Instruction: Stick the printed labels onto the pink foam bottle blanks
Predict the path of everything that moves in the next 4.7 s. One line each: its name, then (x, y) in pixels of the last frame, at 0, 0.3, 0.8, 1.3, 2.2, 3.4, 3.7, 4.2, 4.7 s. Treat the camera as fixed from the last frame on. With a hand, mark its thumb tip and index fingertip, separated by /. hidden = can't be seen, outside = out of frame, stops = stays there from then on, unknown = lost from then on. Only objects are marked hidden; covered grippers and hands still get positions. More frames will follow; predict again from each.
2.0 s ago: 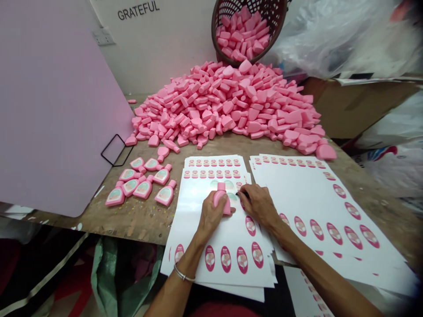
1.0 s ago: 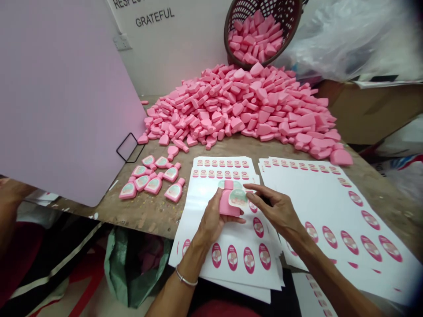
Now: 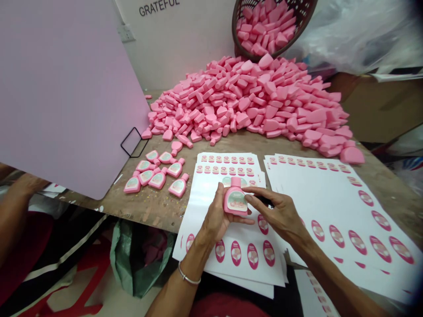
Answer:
pink foam bottle: (236, 199) (236, 199) (241, 200) (185, 193) (174, 194) stops
pink foam bottle: hidden hidden hidden hidden (218, 205) (219, 197) stops
black tweezers: (263, 200) (264, 200) (264, 190) (234, 156) (245, 182) (235, 190) (252, 183) (242, 193) (241, 193)
pale green label: (237, 201) (236, 200) (241, 203) (186, 195) (172, 195) stops
pale green label: hidden hidden hidden hidden hidden (228, 189) (235, 183) (222, 196) (221, 195)
left hand: (222, 183)/(243, 188) (247, 203)/(245, 192) (253, 214)/(252, 198) (185, 186)/(188, 193) (226, 197)/(228, 202) (222, 187)/(224, 189) (216, 185)/(222, 189) (207, 181)/(227, 184) (206, 180)/(228, 185)
right hand: (247, 197)/(243, 191) (247, 197)/(243, 190) (244, 200)/(248, 174) (223, 156)/(228, 158) (240, 183)/(239, 184) (233, 190)/(238, 191) (238, 183)/(243, 188) (229, 192)/(227, 188) (228, 192)/(226, 188)

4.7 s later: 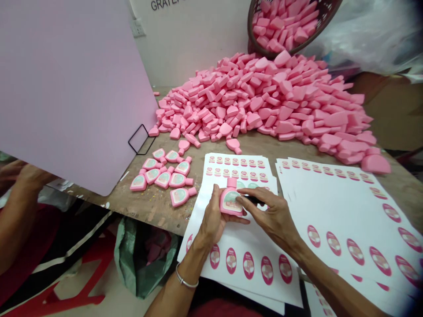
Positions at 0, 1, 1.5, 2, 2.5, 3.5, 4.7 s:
pink foam bottle: (231, 200) (227, 206) (185, 175) (183, 169) stops
pink foam bottle: (233, 144) (233, 144) (229, 155) (250, 196) (253, 189) (250, 187) (250, 193)
black tweezers: (254, 200) (249, 182) (249, 154) (268, 183) (268, 187) (297, 180) (276, 196)
pale green label: (232, 201) (227, 205) (200, 183) (182, 168) stops
pale green label: hidden hidden (255, 189) (255, 189) (255, 189) (268, 176) (247, 192)
left hand: (217, 184)/(239, 190) (235, 207)/(235, 196) (197, 171)/(193, 164) (258, 189)/(251, 193) (259, 183)/(254, 185) (254, 178)/(254, 182) (243, 183)/(255, 187)
right hand: (240, 198)/(238, 193) (236, 183)/(240, 169) (240, 159)/(241, 159) (268, 180)/(267, 182) (264, 185)/(266, 187) (280, 175)/(280, 176) (258, 193)/(257, 183)

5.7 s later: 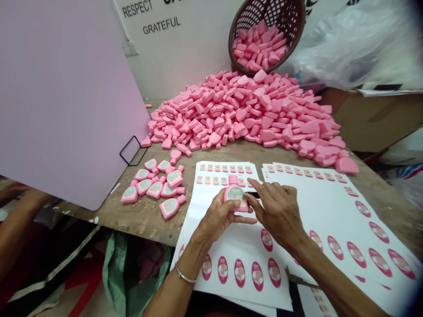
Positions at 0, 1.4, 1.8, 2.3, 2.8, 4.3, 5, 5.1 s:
pink foam bottle: (171, 208) (171, 208) (171, 208) (166, 204) (147, 235) hidden hidden hidden
pink foam bottle: (235, 196) (234, 207) (190, 214) hidden hidden hidden hidden hidden
black tweezers: (252, 195) (248, 196) (233, 186) hidden hidden hidden (194, 204) (198, 204)
bunch of labelled pink bottles: (151, 182) (151, 182) (151, 182) (150, 182) (139, 206) (128, 231) hidden hidden
pale green label: (169, 208) (169, 208) (169, 208) (165, 205) (145, 236) hidden hidden hidden
pale green label: (235, 196) (236, 209) (189, 215) hidden hidden hidden hidden hidden
left hand: (242, 202)/(243, 194) (251, 231)/(247, 204) (190, 202)/(196, 206) (131, 156)/(137, 157) (116, 184)/(130, 186) (114, 205)/(128, 205) (129, 163)/(135, 162) (146, 138)/(144, 137)
right hand: (247, 194)/(248, 181) (231, 215)/(234, 184) (219, 187)/(221, 187) (175, 204)/(176, 168) (158, 225)/(155, 192) (139, 227)/(137, 210) (188, 210)/(182, 199) unknown

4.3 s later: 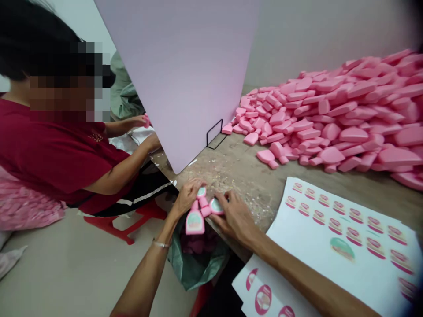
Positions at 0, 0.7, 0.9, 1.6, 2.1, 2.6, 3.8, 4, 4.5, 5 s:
pink foam bottle: hidden hidden hidden hidden hidden hidden (376, 246) (375, 246) (381, 248) outside
black tweezers: hidden (291, 234) (297, 237) (327, 257) (350, 272) outside (389, 261) (404, 267) outside outside
handful of plain pink bottles: hidden hidden hidden (313, 181) (321, 176) (326, 171) stops
pale green label: (342, 248) (342, 248) (342, 248) (342, 248) (342, 248) (342, 248) (342, 248) (342, 248) (376, 256) (403, 275)
left hand: (200, 182)/(208, 187) (222, 147)/(225, 147) (237, 124)/(234, 122) (308, 150)/(304, 148) (298, 195)/(299, 185) unknown
right hand: (213, 214)/(214, 197) (275, 233)/(274, 216) unknown

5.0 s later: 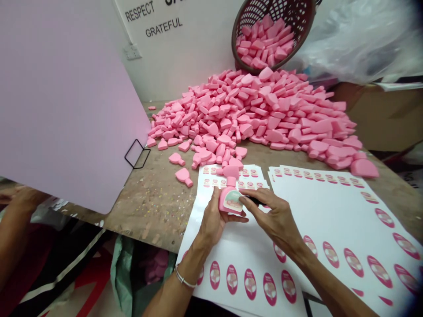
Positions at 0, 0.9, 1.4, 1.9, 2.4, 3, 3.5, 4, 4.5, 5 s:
pink foam bottle: (231, 198) (230, 201) (231, 206) (218, 205) (170, 196) (166, 201) stops
pink foam bottle: (231, 172) (231, 172) (231, 172) (231, 172) (227, 171) (228, 208) (218, 211) (220, 202) (247, 237) (244, 233)
black tweezers: (254, 200) (249, 193) (262, 189) (262, 194) (241, 170) (285, 220) (352, 226) (305, 226) (267, 226) (269, 230)
white printed label sheet: (238, 233) (238, 233) (238, 233) (238, 233) (238, 233) (233, 229) (290, 233) (310, 235) (341, 237) (341, 237)
pale green label: (233, 201) (230, 202) (231, 208) (218, 206) (190, 203) (166, 201) stops
left hand: (218, 186)/(238, 191) (237, 204)/(238, 198) (239, 210)/(240, 201) (208, 195)/(223, 203) (182, 188)/(179, 185) (232, 201)/(231, 204) (225, 209)/(225, 210) (227, 199)/(224, 203) (249, 228)/(250, 229) (250, 230)/(246, 222)
right hand: (243, 200)/(240, 193) (250, 193)/(245, 184) (242, 192)/(245, 184) (244, 195)/(245, 185) (228, 171)/(239, 175) (272, 218)/(286, 220) (316, 222)/(318, 228) unknown

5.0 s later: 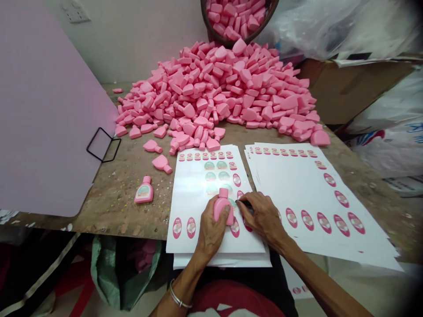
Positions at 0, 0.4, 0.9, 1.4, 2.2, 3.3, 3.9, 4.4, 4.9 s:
pink foam bottle: (223, 209) (217, 207) (220, 205) (217, 205) (222, 207) (222, 207) (220, 210) (207, 206) (138, 192)
black tweezers: (245, 203) (247, 205) (251, 204) (247, 204) (239, 189) (244, 198) (256, 179) (257, 185) (213, 139)
pale green label: (232, 204) (230, 205) (223, 205) (219, 208) (223, 210) (223, 211) (220, 212) (208, 207) (136, 193)
left hand: (227, 205)/(224, 198) (221, 201)/(220, 198) (201, 192)/(223, 191) (202, 192)/(223, 193) (234, 216)/(231, 202) (233, 213)/(233, 202) (228, 213)/(231, 204) (202, 200)/(212, 204) (141, 187)/(132, 185)
right hand: (239, 202)/(241, 204) (240, 203)/(246, 203) (235, 201)/(231, 195) (230, 201)/(228, 196) (225, 204)/(229, 178) (241, 198)/(245, 194) (234, 188)/(242, 174) (240, 188)/(242, 178) (203, 142)/(216, 141)

